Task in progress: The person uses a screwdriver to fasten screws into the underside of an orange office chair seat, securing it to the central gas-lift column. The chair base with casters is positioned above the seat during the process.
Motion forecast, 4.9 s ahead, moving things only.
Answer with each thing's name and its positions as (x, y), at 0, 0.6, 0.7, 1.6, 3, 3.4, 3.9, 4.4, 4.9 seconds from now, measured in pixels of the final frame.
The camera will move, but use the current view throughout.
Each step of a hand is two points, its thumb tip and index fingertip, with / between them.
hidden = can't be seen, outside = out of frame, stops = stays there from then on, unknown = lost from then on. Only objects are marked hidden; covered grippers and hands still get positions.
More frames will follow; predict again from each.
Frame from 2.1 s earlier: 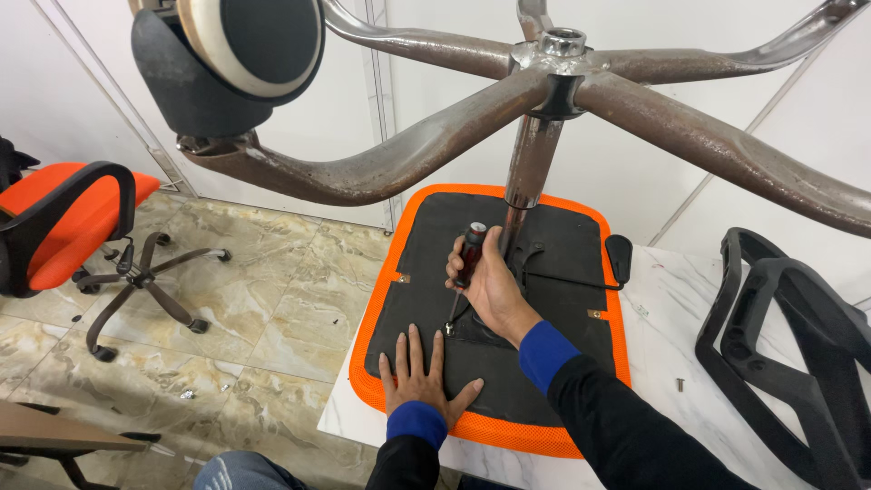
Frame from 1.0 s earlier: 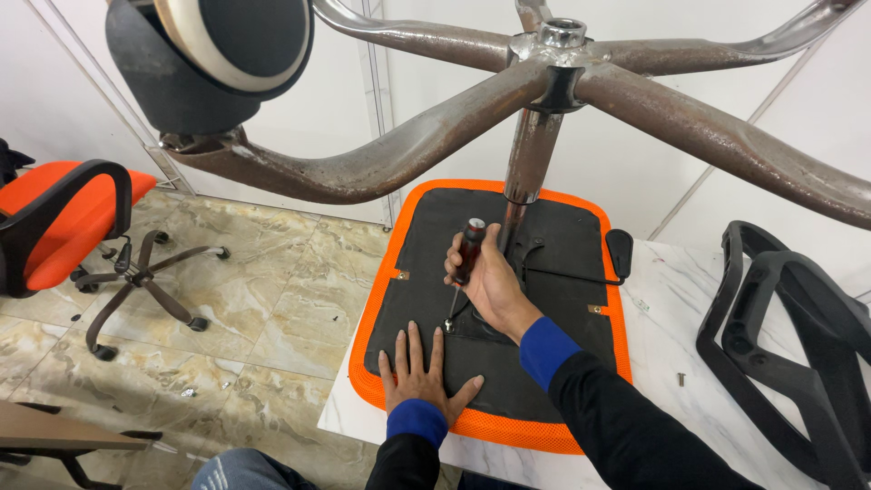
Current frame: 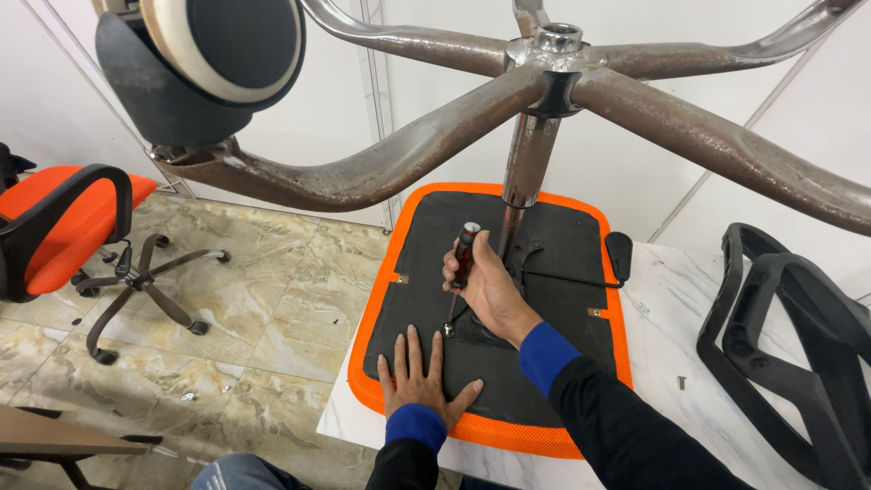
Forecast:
left hand: (481, 383)/(434, 332) (482, 382)/(434, 331) (482, 382)/(434, 330) (484, 381)/(436, 330) (468, 332)/(456, 325) (465, 337)/(450, 324) (467, 341)/(450, 321) (465, 349)/(451, 321) (464, 350)/(449, 322)
right hand: (492, 230)/(458, 253) (505, 227)/(462, 250) (494, 228)/(458, 250) (462, 240)/(459, 210) (459, 247)/(463, 218) (462, 246)/(462, 214) (456, 253)/(460, 219) stops

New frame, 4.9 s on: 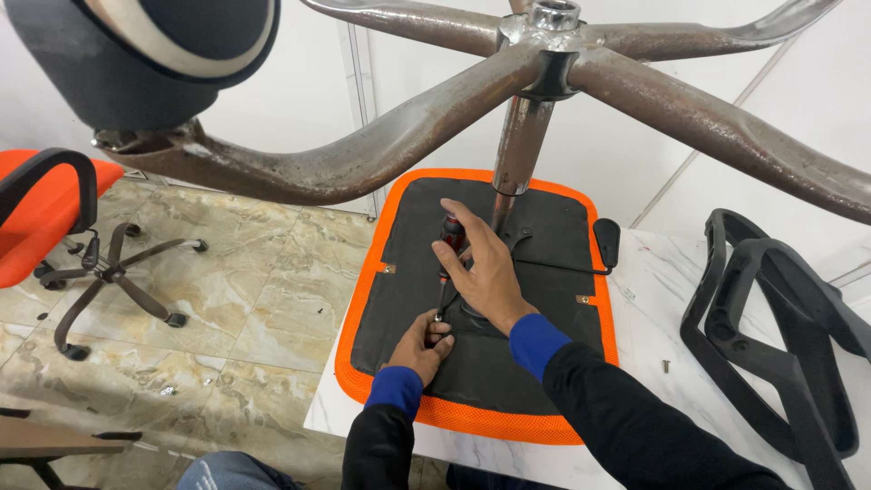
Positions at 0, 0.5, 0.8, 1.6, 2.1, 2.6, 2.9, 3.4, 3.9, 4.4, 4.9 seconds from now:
screwdriver with dark red handle: (446, 261) (447, 261) (448, 260) (449, 260) (445, 266) (446, 265) (453, 256) (445, 263) (443, 267) (444, 273) (429, 287)
left hand: (451, 341)/(436, 312) (450, 339)/(436, 312) (448, 337)/(436, 310) (437, 323)/(440, 317) (436, 324)/(440, 317) (446, 333)/(437, 312) (447, 336)/(437, 310) (448, 340)/(436, 312) (450, 345)/(434, 308) stops
right hand: (438, 245)/(446, 203) (438, 246)/(447, 204) (451, 238)/(447, 203) (451, 232)/(444, 214) (448, 235)/(431, 238) (463, 221)/(438, 235) (483, 207)/(450, 236) (469, 218)/(441, 243) (459, 226)/(431, 247) (466, 229)/(437, 271) (434, 258)/(421, 272)

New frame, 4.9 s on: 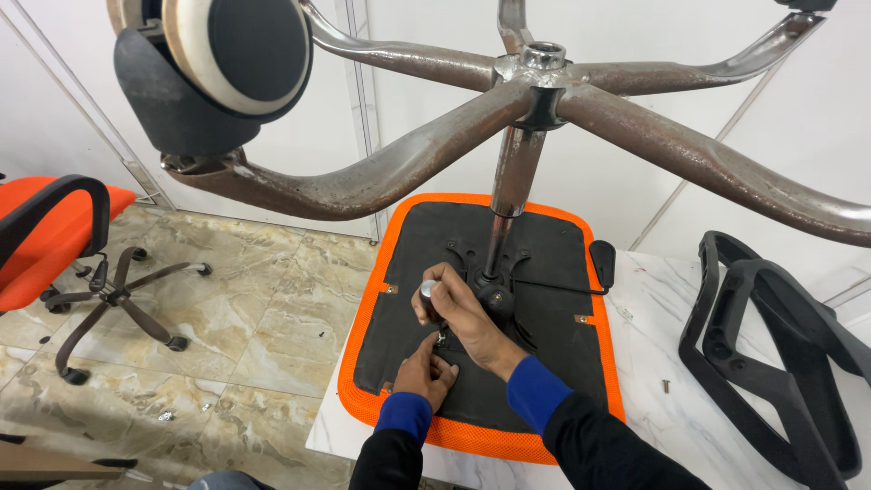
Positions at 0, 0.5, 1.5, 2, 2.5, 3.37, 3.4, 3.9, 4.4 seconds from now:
screwdriver with dark red handle: (434, 310) (453, 294) (471, 300) (510, 281) (515, 299) (549, 342) (550, 342) (548, 347) (559, 346)
silver screw: (441, 340) (441, 342) (451, 352) (450, 368) (450, 367) (451, 358) stops
left hand: (455, 371)/(436, 333) (451, 362)/(438, 333) (460, 366)/(458, 343) (471, 390)/(469, 369) (463, 386)/(462, 358) (462, 383)/(449, 347) (461, 383)/(448, 347) (465, 389)/(436, 336) (468, 401)/(435, 340)
right hand: (440, 282)/(427, 296) (474, 251)/(449, 275) (491, 265)/(465, 281) (486, 253)/(492, 264) (495, 267)/(499, 279) (534, 343)/(555, 344) (533, 344)/(554, 344) (531, 351)/(556, 354) (552, 355)/(555, 333)

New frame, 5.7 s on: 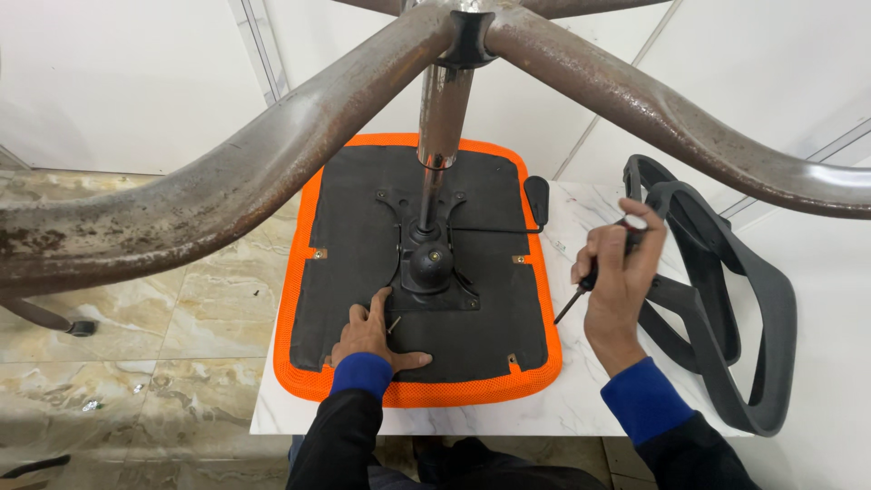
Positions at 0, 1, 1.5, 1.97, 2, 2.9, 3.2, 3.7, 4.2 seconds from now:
screwdriver with dark red handle: (595, 272) (633, 245) (585, 276) (588, 258) (587, 256) (599, 217) (600, 219) (555, 249) (551, 274)
five-legged metal chair base with casters: (463, 14) (463, 14) (463, 14) (463, 14) (463, 14) outside outside (455, 8) (455, 8)
left hand: (426, 366)/(385, 289) (417, 352)/(366, 300) (420, 337)/(376, 316) (423, 322)/(363, 298) (422, 316)/(364, 300) (495, 125)/(420, 99) (420, 100)/(366, 41) (451, 177)/(369, 130) (463, 361)/(422, 296)
right hand: (614, 226)/(618, 207) (649, 191)/(668, 164) (586, 258)/(597, 232) (600, 237)/(607, 215) (601, 235)/(608, 213) (622, 188)/(626, 162) (623, 190)/(639, 158) (560, 223)/(572, 188) (548, 257)/(561, 224)

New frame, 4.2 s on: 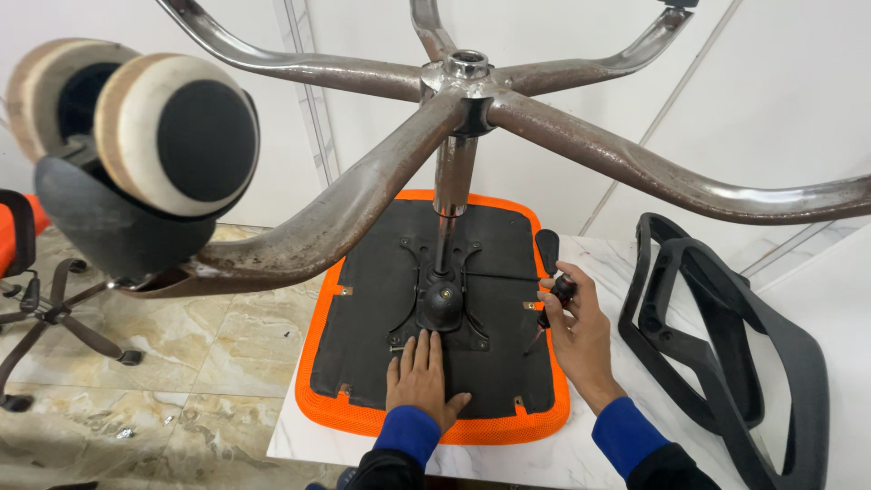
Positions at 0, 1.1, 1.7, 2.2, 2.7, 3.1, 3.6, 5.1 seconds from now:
screwdriver with dark red handle: (548, 313) (581, 287) (560, 271) (551, 262) (539, 260) stops
left hand: (468, 397)/(431, 332) (507, 386)/(467, 332) (508, 383)/(468, 329) (492, 347)/(477, 303) (474, 289)/(460, 259) (466, 298)/(455, 278) (449, 305)/(440, 295) (456, 324)/(459, 282)
right hand: (545, 296)/(558, 267) (590, 285)/(624, 258) (562, 269)/(585, 242) (580, 232)/(557, 242) (557, 232)/(539, 247) (566, 231)/(543, 246) (575, 233)/(543, 247) (563, 234)/(539, 249)

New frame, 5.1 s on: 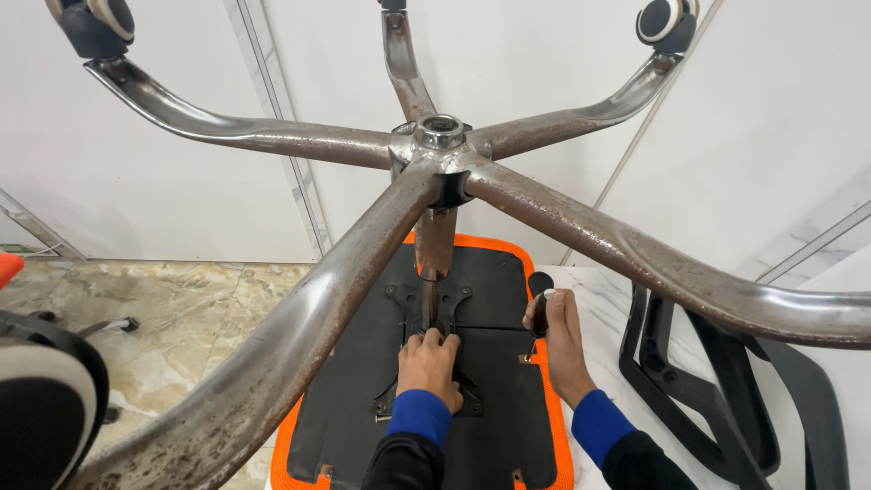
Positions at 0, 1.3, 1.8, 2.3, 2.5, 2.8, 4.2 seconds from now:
right hand: (562, 293)/(537, 307) (561, 290)/(538, 312) (580, 289)/(540, 312) (586, 295)/(547, 309) (584, 292)/(542, 310) (582, 296)/(547, 315) (594, 297)/(549, 317)

